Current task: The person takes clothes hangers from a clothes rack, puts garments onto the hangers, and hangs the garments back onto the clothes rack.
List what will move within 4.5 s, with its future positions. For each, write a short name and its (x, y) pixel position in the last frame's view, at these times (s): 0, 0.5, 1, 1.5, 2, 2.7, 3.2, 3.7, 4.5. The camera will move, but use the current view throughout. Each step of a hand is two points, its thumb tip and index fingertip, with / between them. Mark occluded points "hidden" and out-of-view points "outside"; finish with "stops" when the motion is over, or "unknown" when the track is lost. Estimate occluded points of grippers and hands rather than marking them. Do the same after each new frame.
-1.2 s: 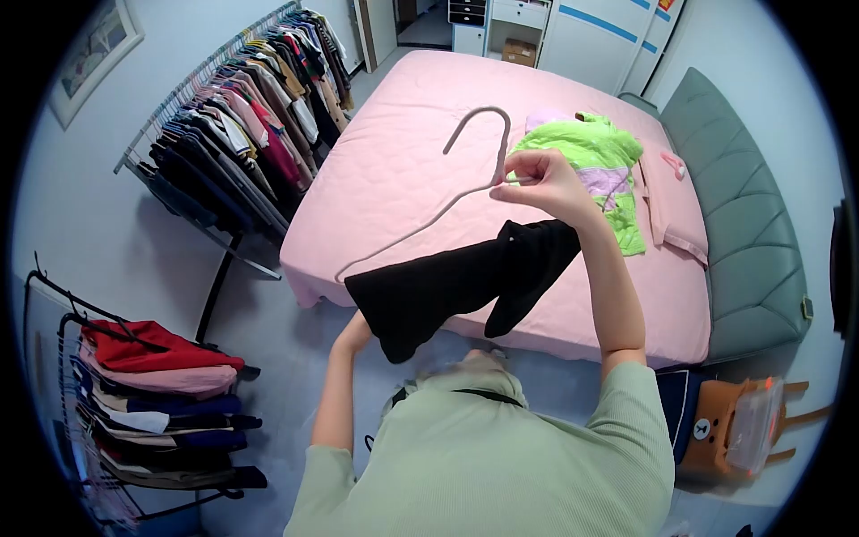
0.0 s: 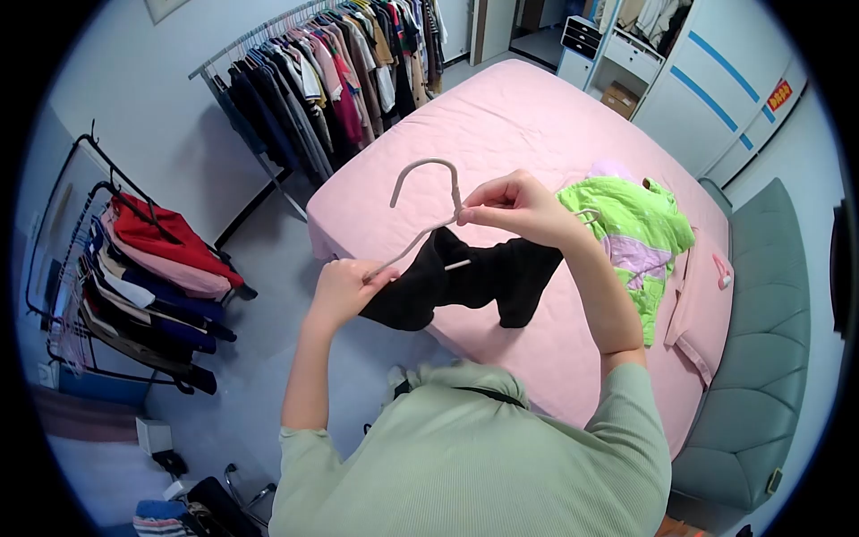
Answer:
pale pink clothes hanger: (451, 234) (385, 248) (339, 273) (244, 299) (170, 341) (141, 325) (135, 335) (120, 357) (115, 408)
black garment: (454, 279) (421, 309) (382, 315) (291, 347) (221, 374) (189, 342) (180, 339) (151, 375) (139, 412)
left hand: (383, 272)/(387, 264) (354, 334)/(357, 347) (321, 360)/(331, 372) (245, 380)/(260, 389) (192, 408)/(209, 413) (162, 386)/(178, 391) (157, 392)/(172, 397) (142, 413)/(146, 419) (151, 432)/(147, 429)
right hand: (466, 218)/(464, 220) (416, 303)/(421, 297) (369, 340)/(377, 328) (299, 318)/(298, 303) (226, 363)/(222, 354) (181, 266)/(181, 256) (162, 240)/(165, 246) (129, 321)/(123, 318) (128, 401)/(127, 405)

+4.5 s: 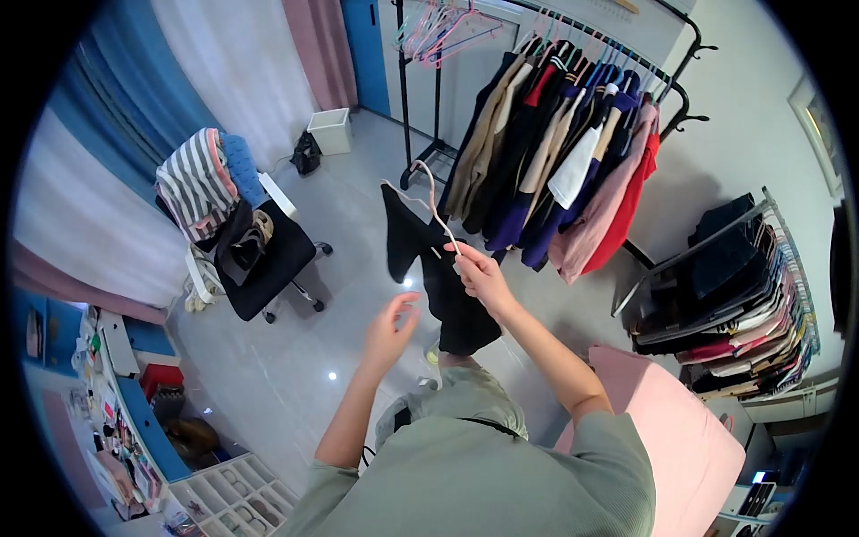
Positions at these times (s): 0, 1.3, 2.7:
pale pink clothes hanger: (432, 222) (436, 58) (516, 25)
black garment: (440, 275) (435, 86) (484, 40)
left hand: (417, 314)/(414, 294) (421, 118)/(426, 111) (500, 70)/(504, 59)
right hand: (458, 258)/(445, 248) (429, 71)/(431, 66) (497, 38)/(521, 28)

